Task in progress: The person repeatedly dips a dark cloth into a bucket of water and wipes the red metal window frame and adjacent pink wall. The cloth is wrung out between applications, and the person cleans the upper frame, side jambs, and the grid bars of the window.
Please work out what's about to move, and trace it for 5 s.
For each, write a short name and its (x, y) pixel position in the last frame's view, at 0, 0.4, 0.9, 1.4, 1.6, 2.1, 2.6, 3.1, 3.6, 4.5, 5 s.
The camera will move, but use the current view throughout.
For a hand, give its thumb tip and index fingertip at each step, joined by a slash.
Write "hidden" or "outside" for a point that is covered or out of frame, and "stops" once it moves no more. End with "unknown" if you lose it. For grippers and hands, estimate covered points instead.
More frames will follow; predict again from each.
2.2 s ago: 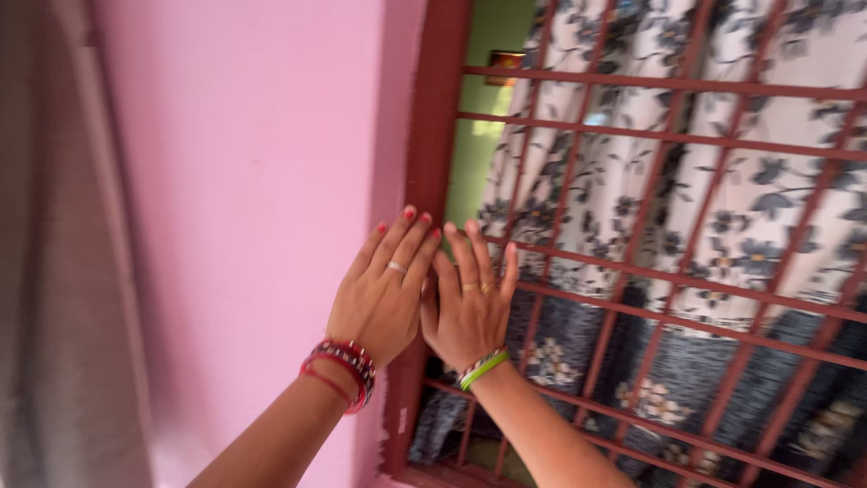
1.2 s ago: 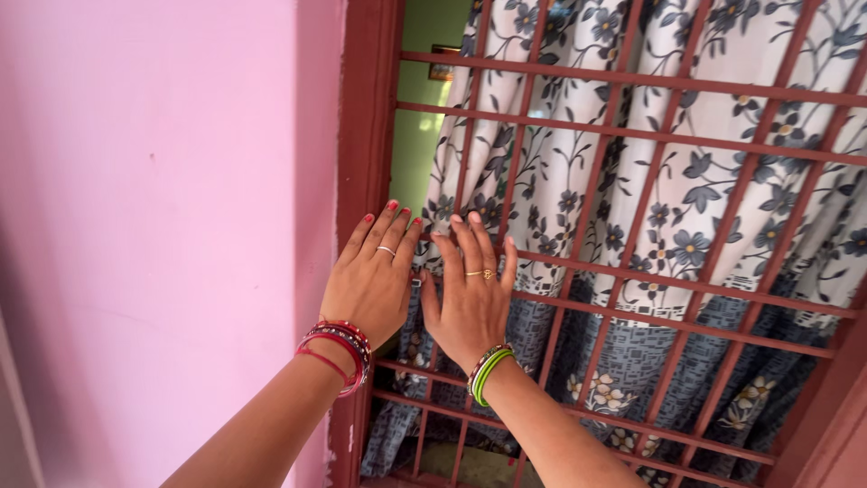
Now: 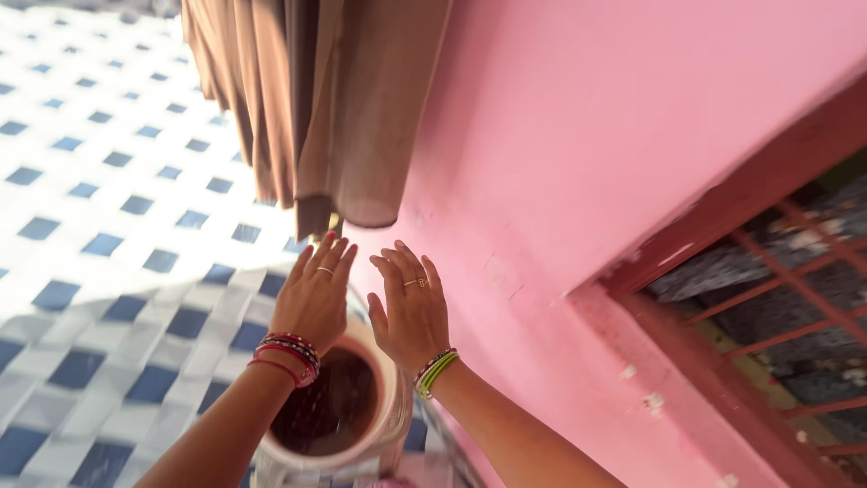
dark maroon cloth: hidden hidden (345, 330) (343, 336) (332, 345) (322, 352) (346, 336) (341, 348) (339, 333) (339, 352) (340, 337)
left hand: (335, 287)/(349, 247) (310, 336)/(315, 302) (319, 344)/(322, 309) (325, 362)/(324, 318) (337, 372)/(323, 317) (341, 393)/(326, 321) (316, 371)/(297, 341) (333, 376)/(347, 309) (351, 385)/(304, 278) (346, 386)/(343, 323) (339, 359)/(328, 325)
right hand: (372, 296)/(377, 259) (342, 340)/(341, 314) (337, 393)/(331, 331) (338, 370)/(333, 362) (339, 367)/(332, 356) (336, 349)/(331, 334) (390, 321)/(391, 319) (325, 387)/(349, 308) (329, 353)/(348, 313) (354, 366)/(331, 313) (361, 355)/(353, 316)

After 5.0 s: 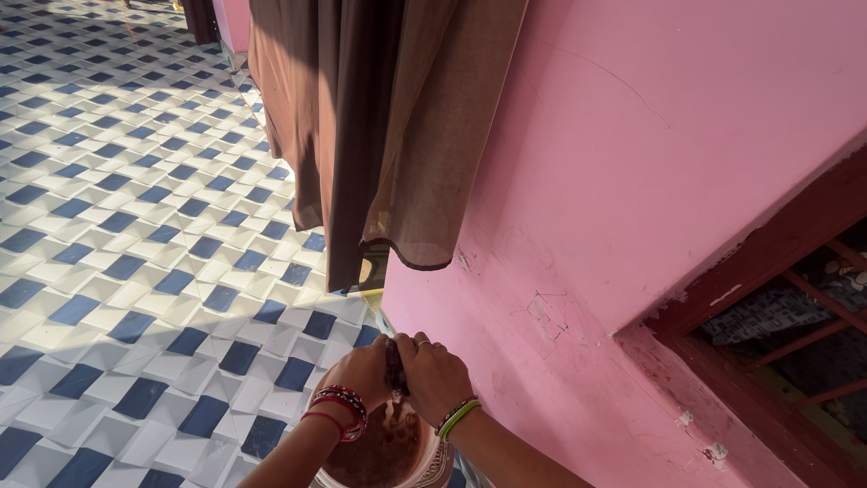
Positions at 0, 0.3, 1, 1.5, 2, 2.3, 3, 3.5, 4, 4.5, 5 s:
dark maroon cloth: (394, 366) (396, 367) (401, 372) (395, 378) (388, 377) (392, 381) (398, 381) (419, 389) (572, 437) outside hidden
left hand: (394, 389)/(381, 355) (391, 377)/(383, 354) (402, 385)/(396, 365) (393, 389)/(388, 373) (372, 388)/(374, 364) (373, 397)/(375, 373) (401, 405)/(394, 347) (405, 412)/(405, 368) (543, 470)/(531, 383) outside unknown
right hand: (416, 383)/(407, 343) (413, 390)/(413, 351) (407, 388)/(394, 338) (412, 390)/(410, 364) (412, 399)/(404, 355) (416, 397)/(411, 367) (403, 411)/(404, 354) (409, 431)/(434, 367) (554, 478)/(616, 434) outside unknown

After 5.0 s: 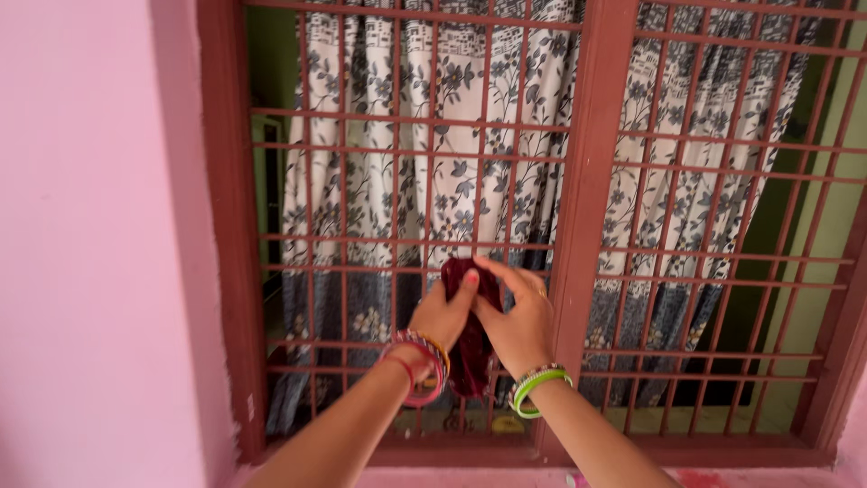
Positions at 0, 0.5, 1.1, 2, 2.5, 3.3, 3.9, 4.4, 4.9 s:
dark maroon cloth: (469, 323) (492, 146) outside outside outside outside outside outside outside
left hand: (472, 274)/(454, 291) (488, 113)/(492, 133) (434, 8)/outside outside outside outside outside outside outside
right hand: (472, 297)/(483, 260) (486, 156)/(492, 101) (503, 20)/outside outside outside outside outside outside outside

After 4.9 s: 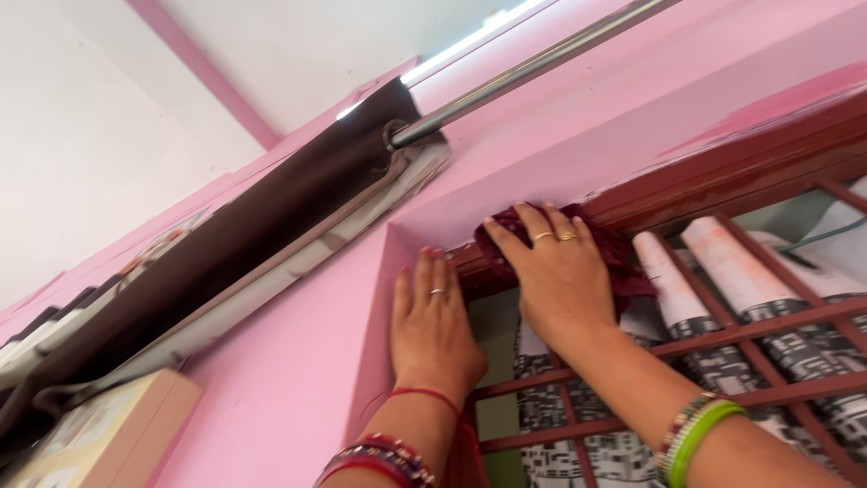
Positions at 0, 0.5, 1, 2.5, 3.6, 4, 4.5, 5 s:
dark maroon cloth: (542, 240) (519, 241) (427, 324) (439, 326) (411, 386) (441, 288) (487, 278) (523, 264)
left hand: (461, 330)/(447, 252) (451, 322)/(431, 281) (382, 334)/(387, 264) (361, 337)/(383, 280) (371, 353)/(385, 290) (415, 354)/(413, 290) (457, 358)/(417, 294) (459, 350)/(430, 298)
right hand: (534, 271)/(492, 223) (560, 274)/(506, 219) (475, 341)/(410, 310) (480, 356)/(450, 295) (467, 400)/(399, 367) (453, 297)/(425, 284) (498, 281)/(470, 280) (540, 272)/(507, 271)

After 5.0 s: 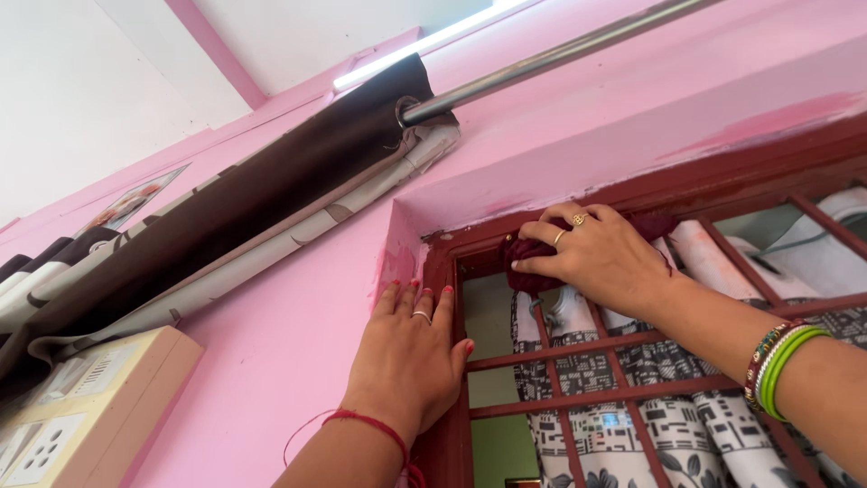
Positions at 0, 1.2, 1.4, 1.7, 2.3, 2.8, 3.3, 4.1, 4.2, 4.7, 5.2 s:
dark maroon cloth: (536, 260) (529, 328) (554, 299) (606, 258) (667, 274) (663, 308) (769, 231) outside outside (815, 136) outside
left hand: (468, 340)/(441, 286) (479, 368)/(442, 296) (480, 367)/(448, 295) (511, 351)/(495, 290) (596, 353)/(566, 299) (627, 345)/(590, 305) (749, 335)/(665, 258) (800, 283)/(698, 217) (835, 291)/(719, 212) (790, 249)/(713, 196) outside/(849, 155)
right hand: (553, 270)/(519, 266) (579, 324)/(515, 310) (599, 301)/(541, 281) (666, 281)/(599, 249) (716, 287)/(642, 256) (725, 321)/(643, 291) (805, 233)/(739, 230) outside outside outside/(806, 120) outside

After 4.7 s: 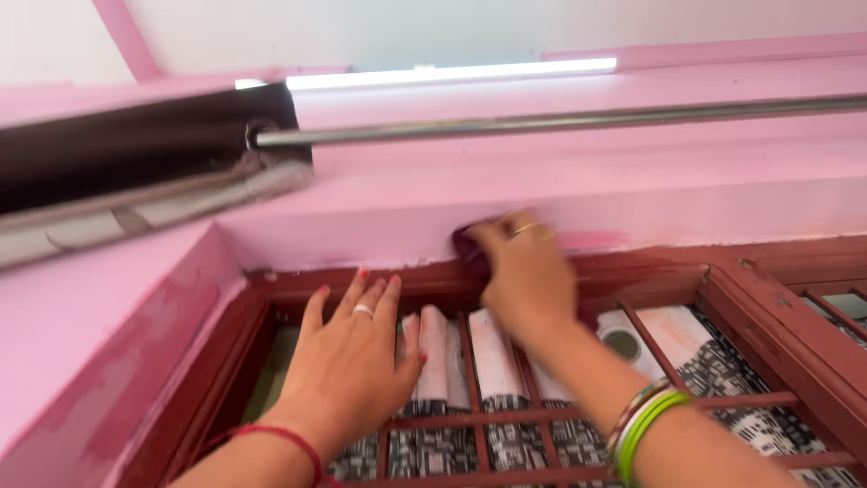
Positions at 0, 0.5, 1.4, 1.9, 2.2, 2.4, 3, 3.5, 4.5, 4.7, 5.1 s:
dark maroon cloth: (480, 247) (683, 261) (721, 282) (595, 314) (676, 313) (637, 313) (699, 373) (685, 342) (653, 275) (699, 323) (724, 349)
left hand: (416, 335)/(386, 275) (510, 339)/(484, 267) (632, 363)/(573, 296) (617, 384)/(534, 296) (606, 382)/(533, 305) (600, 383)/(539, 310) (574, 382)/(565, 322) (627, 389)/(615, 330) (631, 394)/(617, 330) (627, 390)/(620, 323) (646, 392)/(624, 323)
right hand: (507, 281)/(477, 232) (729, 291)/(673, 245) (769, 299)/(693, 276) (625, 314)/(580, 317) (677, 315)/(633, 312) (654, 320)/(617, 317) (742, 365)/(690, 376) (755, 336)/(678, 350) (679, 308)/(656, 251) (772, 391)/(677, 297) (806, 345)/(689, 331)

